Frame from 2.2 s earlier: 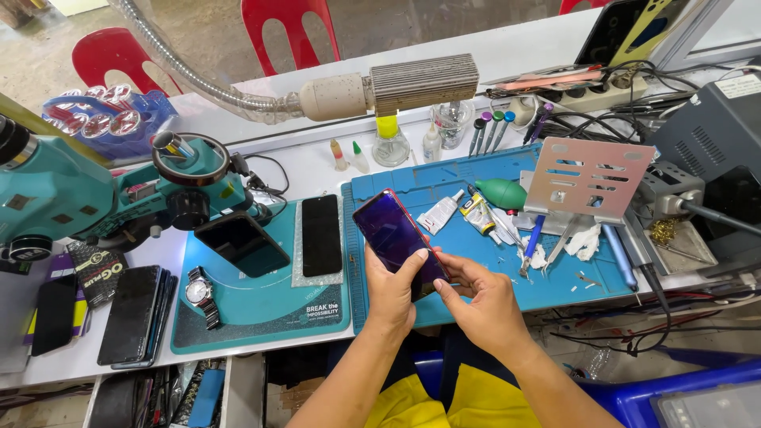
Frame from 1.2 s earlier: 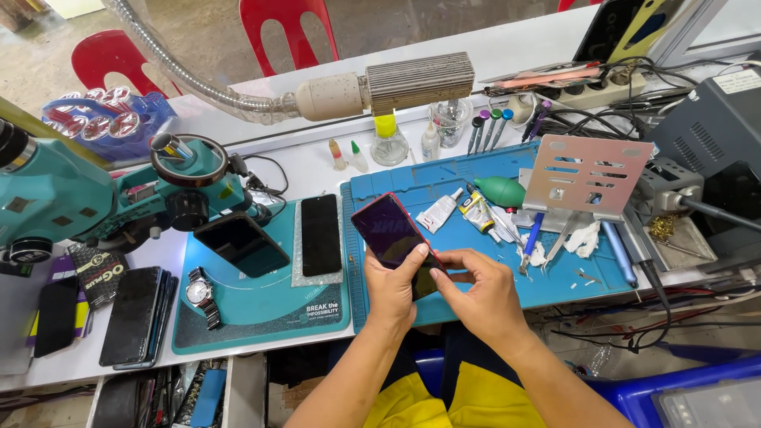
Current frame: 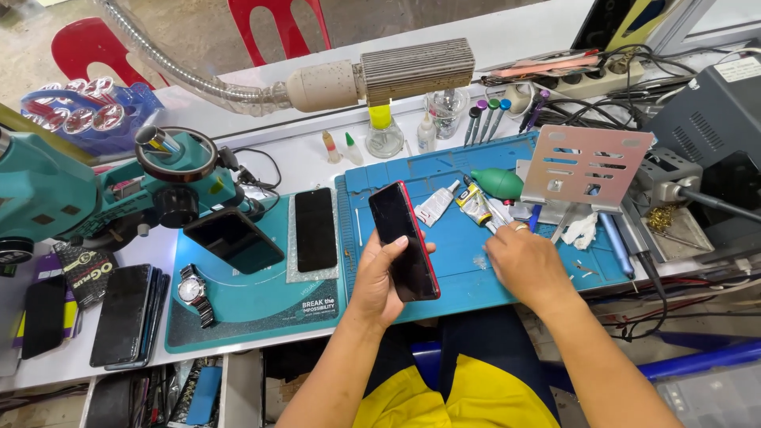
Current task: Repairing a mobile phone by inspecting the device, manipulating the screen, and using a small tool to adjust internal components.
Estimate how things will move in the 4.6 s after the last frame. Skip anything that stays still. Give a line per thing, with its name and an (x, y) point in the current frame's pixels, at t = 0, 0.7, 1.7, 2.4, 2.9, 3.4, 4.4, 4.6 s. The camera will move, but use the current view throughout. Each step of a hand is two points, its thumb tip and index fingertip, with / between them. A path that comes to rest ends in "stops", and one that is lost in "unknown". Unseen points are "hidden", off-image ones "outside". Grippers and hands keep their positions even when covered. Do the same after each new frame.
red smartphone: (403, 241) (405, 254) (417, 248) (406, 271) (410, 274) (425, 258) (423, 270) (426, 267)
left hand: (407, 239)/(401, 226) (419, 242)/(398, 228) (425, 240)/(411, 230) (412, 237)/(400, 242) (423, 238)/(406, 245) (432, 249)/(418, 242) (432, 247)/(413, 231) (435, 250)/(412, 233)
right hand: (493, 248)/(496, 252) (475, 247)/(472, 245) (444, 235)/(443, 239) (484, 253)/(490, 261) (486, 262)/(487, 255) (450, 229)/(448, 232) (463, 240)/(453, 221) (440, 246)/(426, 223)

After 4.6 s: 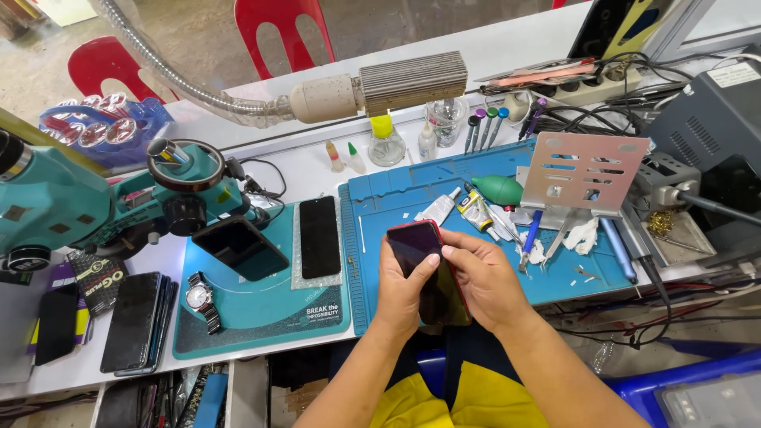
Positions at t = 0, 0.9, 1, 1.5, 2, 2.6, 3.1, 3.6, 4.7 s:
red smartphone: (428, 271) (423, 273) (425, 273) (405, 249) (399, 235) (406, 241) (406, 241) (404, 240) (392, 232)
left hand: (437, 254)/(414, 238) (439, 258)/(415, 240) (442, 258)/(421, 240) (401, 228)/(385, 224) (386, 232)/(364, 208) (397, 240)/(373, 220) (398, 238)/(372, 221) (395, 237)/(374, 221) (377, 226)/(364, 212)
right hand: (442, 251)/(428, 229) (449, 234)/(446, 233) (456, 227)/(451, 234) (492, 268)/(492, 274) (472, 255)/(463, 232) (461, 243)/(457, 231) (459, 242)/(455, 230) (458, 242)/(455, 232) (491, 261)/(495, 267)

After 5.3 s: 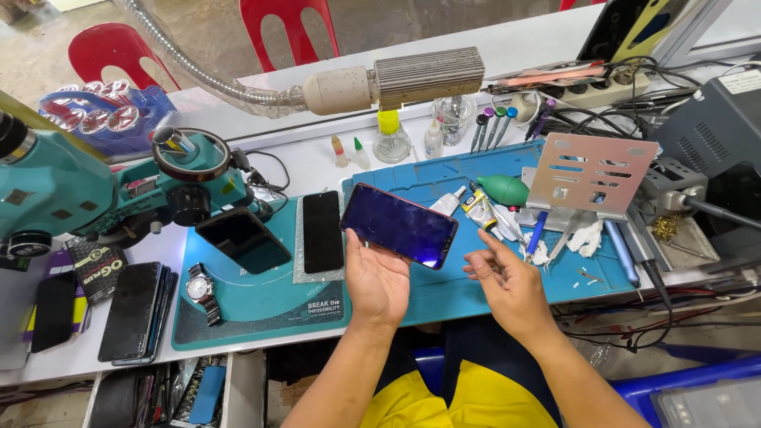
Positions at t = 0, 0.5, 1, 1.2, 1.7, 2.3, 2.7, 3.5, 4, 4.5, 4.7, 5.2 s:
red smartphone: (398, 226) (447, 225) (465, 224) (467, 220) (439, 263) (520, 311) (469, 238) (437, 220) (436, 222) (434, 225) (443, 242) (528, 328)
white charging cable: hidden hidden hidden hidden hidden hidden hidden hidden (724, 312) (655, 337) (603, 362) (616, 331)
left hand: (346, 226)/(365, 203) (449, 385)/(442, 395) (437, 342)/(434, 339) (433, 355)/(430, 350) (421, 381)/(418, 373) (508, 345)/(478, 282) (466, 243)/(471, 219) (438, 229)/(435, 200) (437, 231)/(434, 204) (437, 236)/(437, 212) (441, 249)/(451, 235) (523, 328)/(536, 320)
right hand: (477, 261)/(478, 234) (484, 245)/(486, 227) (506, 236)/(507, 218) (494, 249)/(501, 236) (473, 264)/(469, 267) (520, 272)/(537, 240) outside (678, 325)/(675, 321) (681, 308)/(682, 315) (623, 353)/(626, 354) (581, 376)/(578, 389) (605, 320)/(561, 324)

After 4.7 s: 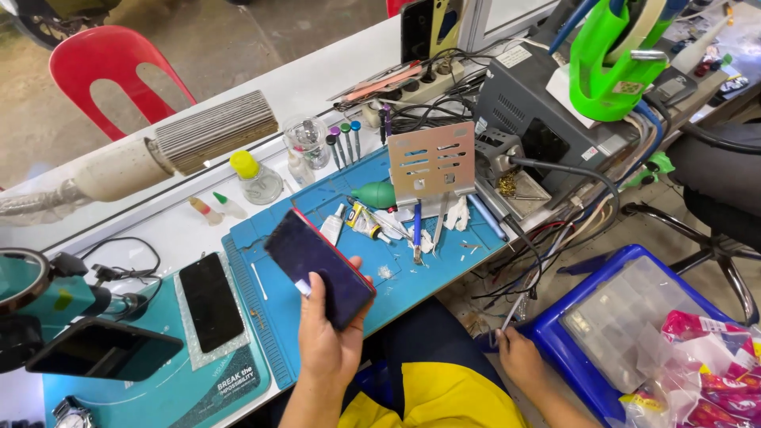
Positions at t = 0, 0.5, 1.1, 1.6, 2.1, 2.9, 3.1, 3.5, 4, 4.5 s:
red smartphone: (319, 269) (419, 318) (398, 290) (287, 290) (279, 290) (266, 290) (270, 292) (240, 297) stops
white charging cable: (515, 309) (492, 295) (480, 350) (287, 370) (365, 392) (420, 392) (417, 367) (320, 393) stops
left hand: (315, 278)/(327, 258) (413, 320)/(425, 306) (393, 289)/(404, 280) (278, 296)/(292, 269) (273, 298)/(290, 273) (272, 301)/(266, 276) (277, 306)/(266, 281) (250, 305)/(245, 292) (248, 303)/(243, 289) (250, 298)/(248, 286)
right hand: (499, 330)/(502, 342) (482, 282)/(451, 299) (615, 384)/(581, 365) (357, 318)/(330, 325) (317, 322)/(308, 317) (325, 320)/(331, 351) (324, 325)/(328, 347) (369, 277)/(369, 275) (382, 273)/(382, 274) (386, 297)/(388, 299)

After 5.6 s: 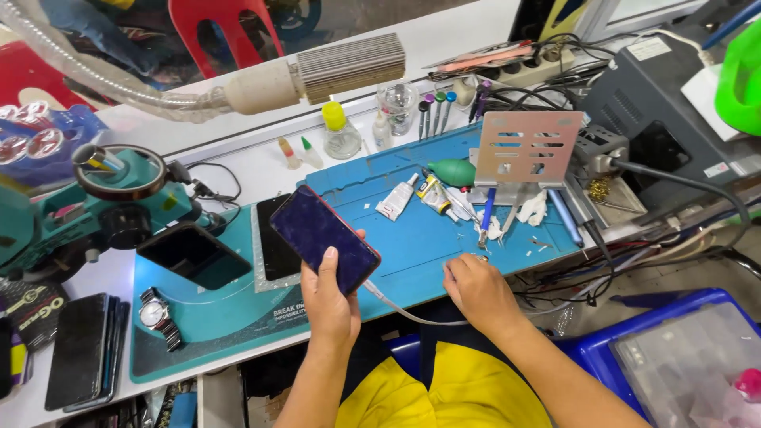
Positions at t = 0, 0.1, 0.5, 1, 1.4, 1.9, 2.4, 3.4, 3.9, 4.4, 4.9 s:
red smartphone: (325, 239) (325, 238) (338, 236) (346, 234) (379, 238) (385, 238) (360, 264) (393, 252) (393, 249) (387, 244) (383, 245)
white charging cable: (430, 322) (430, 322) (430, 322) (430, 322) (430, 322) (444, 346) (452, 366) (577, 335) (547, 327) (532, 327) (524, 322)
left hand: (332, 244)/(328, 232) (331, 244)/(328, 233) (343, 240)/(340, 226) (353, 243)/(345, 221) (381, 251)/(382, 230) (367, 247)/(384, 231) (354, 247)/(412, 207) (345, 236)/(411, 228) (343, 235)/(416, 229) (339, 233)/(406, 220) (336, 236)/(395, 218)
right hand: (451, 271)/(456, 278) (467, 262)/(467, 268) (550, 241)/(552, 244) (549, 240)/(555, 236) (463, 264)/(454, 247) (421, 295)/(413, 309) (403, 316)/(411, 309) (422, 305)/(424, 313) (424, 304)/(423, 311) (417, 307)/(419, 285) (417, 303)/(419, 283)

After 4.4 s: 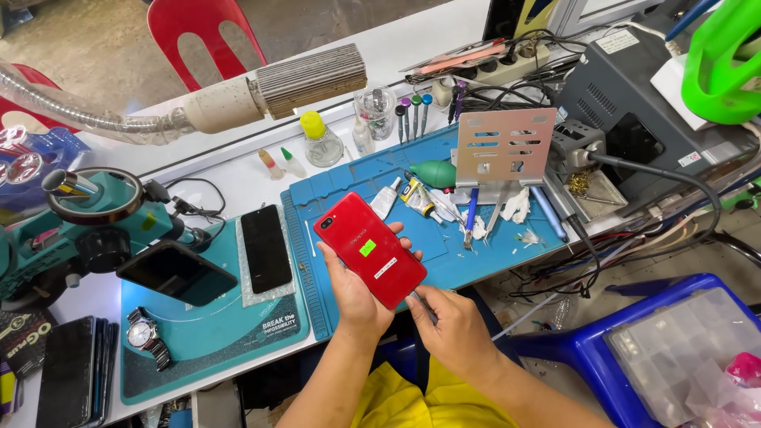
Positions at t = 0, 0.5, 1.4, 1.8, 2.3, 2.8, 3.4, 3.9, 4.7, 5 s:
red smartphone: (370, 250) (365, 251) (359, 251) (357, 256) (362, 264) (366, 252) (365, 257) (357, 257) (328, 246) (323, 249)
white charging cable: (514, 326) (508, 321) (563, 326) hidden hidden hidden hidden hidden hidden hidden
left hand: (321, 242)/(388, 224) (318, 245)/(377, 223) (310, 245)/(362, 217) (306, 247)/(360, 220) (314, 254)/(370, 228) (358, 252)/(346, 224) (349, 259)/(346, 222) (327, 262)/(363, 236) (306, 247)/(331, 232) (302, 247)/(327, 234)
right hand: (404, 311)/(405, 288) (403, 307)/(406, 286) (485, 338)/(478, 338) (434, 312)/(440, 312) (399, 315)/(391, 288) (412, 285)/(405, 268) (409, 301)/(400, 277) (402, 295)/(396, 280) (485, 234)/(484, 234) (504, 227)/(501, 225)

